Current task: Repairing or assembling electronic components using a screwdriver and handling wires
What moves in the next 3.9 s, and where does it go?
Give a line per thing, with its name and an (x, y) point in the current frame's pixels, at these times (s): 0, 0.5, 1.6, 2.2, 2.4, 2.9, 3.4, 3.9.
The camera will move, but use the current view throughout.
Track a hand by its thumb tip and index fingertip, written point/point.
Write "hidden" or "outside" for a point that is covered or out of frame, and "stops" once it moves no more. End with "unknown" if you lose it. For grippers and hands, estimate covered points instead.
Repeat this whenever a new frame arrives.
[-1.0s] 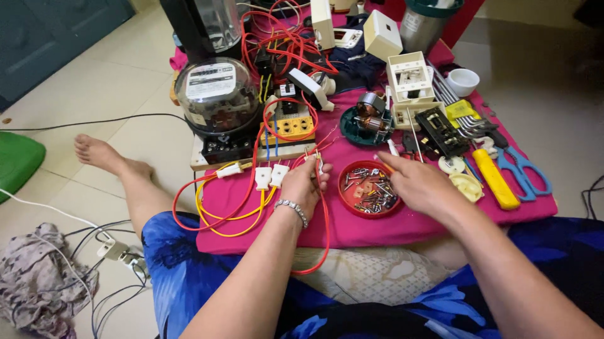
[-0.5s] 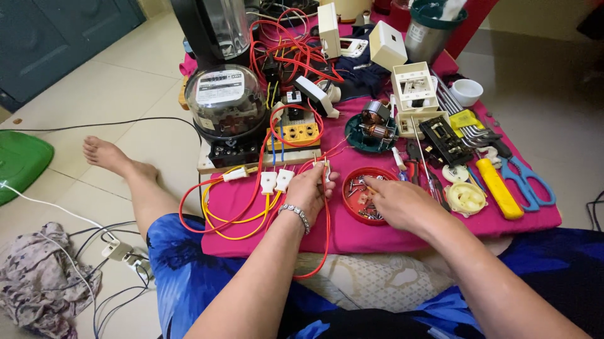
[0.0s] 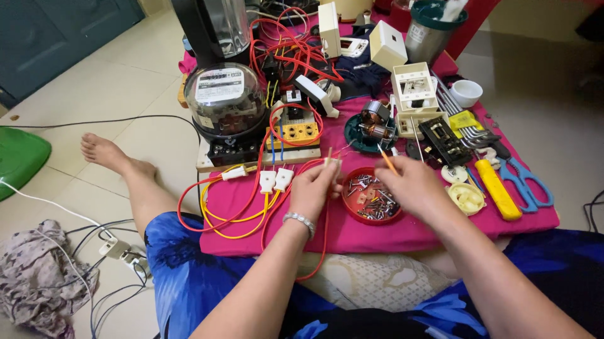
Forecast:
red wire with metal plug pins: (327, 213) (325, 245) (323, 225) (325, 221) (327, 221) (322, 218) stops
white plug casing: (332, 166) (364, 169) (414, 156) (395, 162) stops
small orange screwdriver: (390, 165) (399, 171) (446, 150) (430, 148) (414, 148) (409, 157) stops
long red-handled screwdriver: (420, 153) (420, 153) (420, 153) (420, 153) (420, 153) (420, 153) (447, 181) (462, 202)
left hand: (334, 165)/(334, 168) (369, 178)/(367, 168) (330, 159)/(336, 158) (339, 161)/(336, 153) (347, 159)/(347, 152) (336, 165)/(333, 163) (342, 161)/(339, 161) (340, 160)/(342, 163)
right hand: (380, 175)/(377, 168) (375, 162)/(377, 159) (423, 151)/(427, 151) (433, 165)/(436, 147) (421, 159)/(423, 147) (428, 190)/(435, 181) (427, 191)/(435, 185) (430, 221)/(419, 201)

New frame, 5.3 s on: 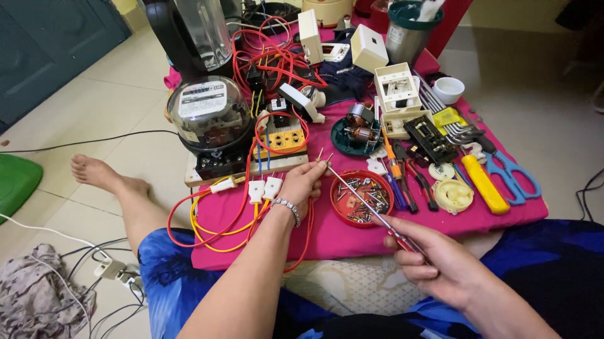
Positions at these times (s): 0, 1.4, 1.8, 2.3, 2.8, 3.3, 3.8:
long red-handled screwdriver: (377, 216) (380, 209) (382, 206) stops
right hand: (398, 222)/(378, 223) (403, 225)/(391, 219) (402, 230)/(395, 214) (407, 233)/(404, 213) (411, 229)/(409, 214) (401, 236)/(412, 219) (406, 227)/(411, 224)

